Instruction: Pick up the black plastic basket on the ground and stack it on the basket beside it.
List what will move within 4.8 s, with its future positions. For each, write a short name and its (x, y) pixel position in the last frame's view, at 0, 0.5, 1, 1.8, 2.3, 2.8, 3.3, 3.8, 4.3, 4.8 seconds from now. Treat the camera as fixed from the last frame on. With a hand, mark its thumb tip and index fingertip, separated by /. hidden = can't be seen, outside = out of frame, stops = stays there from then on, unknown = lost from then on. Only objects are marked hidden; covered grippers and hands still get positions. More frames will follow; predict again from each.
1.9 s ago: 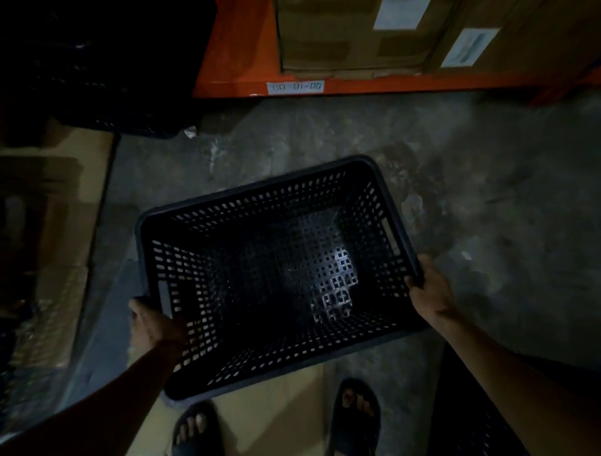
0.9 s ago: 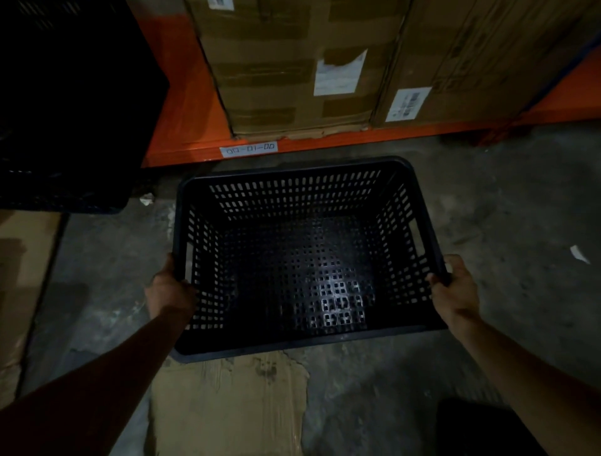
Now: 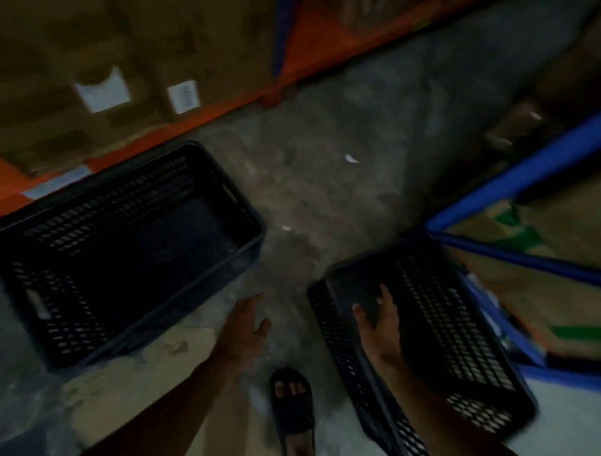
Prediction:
black plastic basket: (427, 343) (439, 362) (455, 371) (306, 210) (136, 157) (91, 191) (108, 197) (118, 196) (118, 195) (140, 203)
left hand: (267, 321)/(262, 294) (365, 303)/(354, 265) (344, 302)/(326, 287) outside outside outside outside outside outside outside
right hand: (354, 308)/(379, 289) (480, 436)/outside (543, 444)/(557, 438) (536, 208)/(567, 180) (311, 70)/(302, 49) (212, 88)/(213, 85) (218, 102)/(217, 95) (216, 100)/(212, 89) (203, 89)/(210, 86) (228, 111)/(248, 130)

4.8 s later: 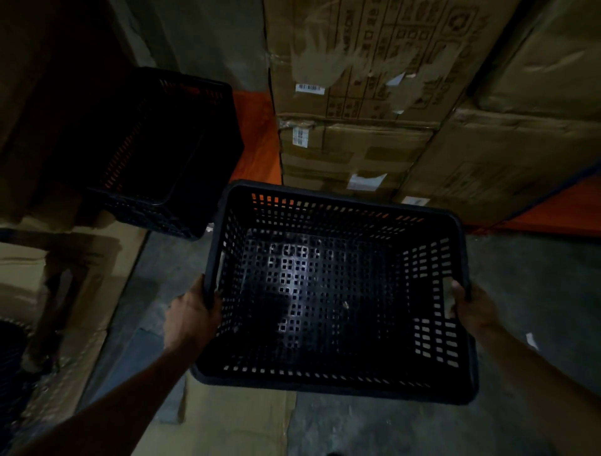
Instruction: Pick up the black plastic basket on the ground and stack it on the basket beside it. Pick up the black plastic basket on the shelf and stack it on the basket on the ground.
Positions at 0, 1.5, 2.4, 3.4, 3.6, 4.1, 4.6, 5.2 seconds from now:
black plastic basket: (336, 293) (337, 287) (327, 277) (361, 269) stops
black plastic basket: (167, 152) (167, 152) (167, 152) (167, 152) (167, 152) (165, 157) (115, 158) outside
left hand: (217, 291)/(209, 281) (215, 283)/(211, 277) (222, 287)/(194, 276) (85, 218)/(94, 229) (109, 188)/(110, 199) (140, 202)/(135, 198) (57, 213)/(62, 208) outside
right hand: (448, 278)/(450, 291) (453, 261)/(456, 276) (422, 288)/(455, 257) (146, 174)/(164, 167) (164, 152)/(188, 145) (184, 163)/(200, 155) (136, 169)/(157, 163) outside

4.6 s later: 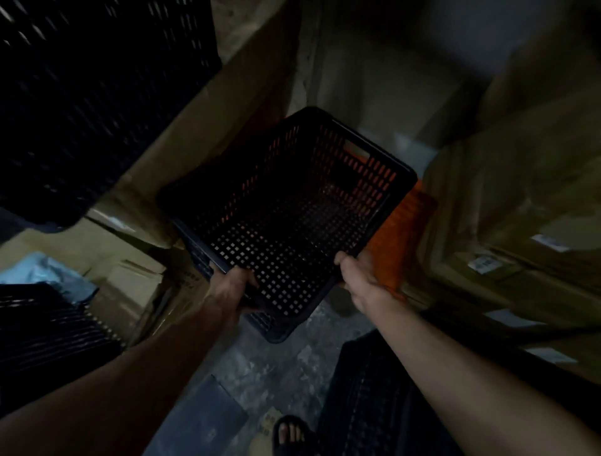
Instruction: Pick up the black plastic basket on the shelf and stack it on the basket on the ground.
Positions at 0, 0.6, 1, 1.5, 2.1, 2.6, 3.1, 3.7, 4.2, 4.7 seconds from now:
black plastic basket: (286, 218) (273, 239) hidden hidden outside outside outside outside outside outside

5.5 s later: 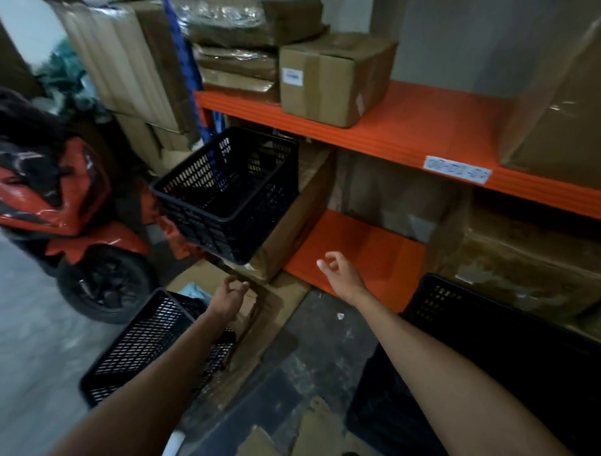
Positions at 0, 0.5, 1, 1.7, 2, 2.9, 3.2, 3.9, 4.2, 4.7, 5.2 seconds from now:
black plastic basket: (230, 191) (230, 191) (228, 170) (205, 190) (211, 201) (533, 347) outside outside outside outside outside
left hand: (248, 283)/(240, 281) (210, 212)/(201, 216) (201, 205)/(185, 207) (131, 202)/(127, 200) (127, 190)/(126, 185) (355, 244)/(360, 229) (437, 274)/(435, 256) (457, 283)/(446, 262) (458, 280)/(445, 255) (457, 275)/(444, 252) (460, 280)/(453, 261)
right hand: (318, 262)/(324, 259) (275, 189)/(282, 189) (278, 151)/(296, 144) (286, 188)/(301, 187) (329, 214)/(336, 212) outside outside outside outside outside outside

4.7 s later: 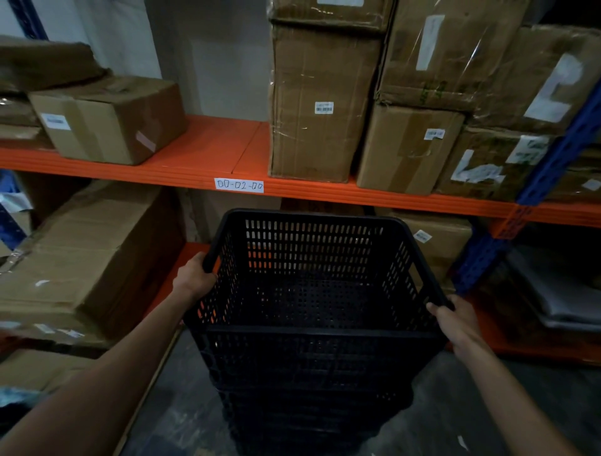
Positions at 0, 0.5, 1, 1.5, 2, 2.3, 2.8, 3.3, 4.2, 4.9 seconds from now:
black plastic basket: (315, 296) (320, 298) (317, 298) (321, 296) (316, 300) (319, 304) (319, 300) (317, 306) (300, 363) (300, 363)
left hand: (215, 275)/(210, 258) (221, 277)/(218, 263) (223, 279)/(215, 265) (224, 281)/(214, 267) (222, 284)/(212, 267) (225, 278)/(218, 260) (226, 273)/(223, 254) (222, 283)/(210, 255) (235, 289)/(216, 258) outside
right hand: (431, 305)/(429, 302) (436, 317)/(435, 314) (434, 320)/(430, 314) (435, 322)/(439, 315) (431, 320)/(433, 308) (439, 321)/(435, 307) (437, 323)/(434, 310) (430, 317)/(440, 297) (387, 289)/(386, 291) outside

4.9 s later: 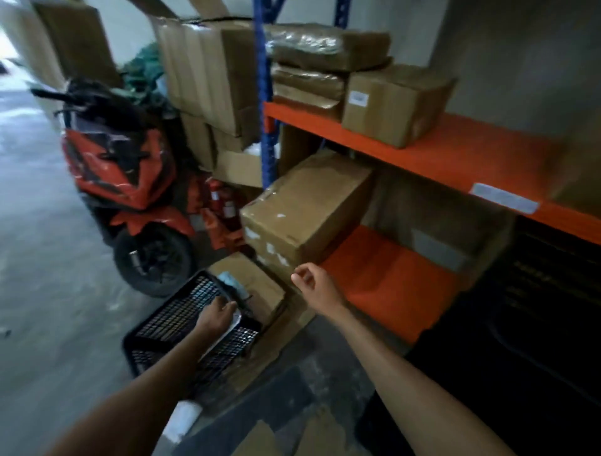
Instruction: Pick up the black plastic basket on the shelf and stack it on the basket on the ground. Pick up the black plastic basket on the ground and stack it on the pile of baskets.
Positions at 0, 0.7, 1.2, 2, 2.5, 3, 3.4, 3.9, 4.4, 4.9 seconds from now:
black plastic basket: (186, 334) (186, 334) (187, 330) (181, 300) (232, 241) (379, 197) (569, 218) outside outside outside
left hand: (235, 301)/(229, 315) (138, 347)/(137, 355) (140, 385)/(125, 397) (77, 321)/(79, 322) (92, 196)/(102, 198) (224, 94)/(228, 115) (402, 80)/(386, 108) (576, 109)/(518, 133) outside outside
right hand: (292, 278)/(296, 281) (196, 298)/(208, 292) (213, 317)/(216, 290) (238, 294)/(241, 284) (306, 233)/(304, 226) (598, 193)/outside outside outside outside outside

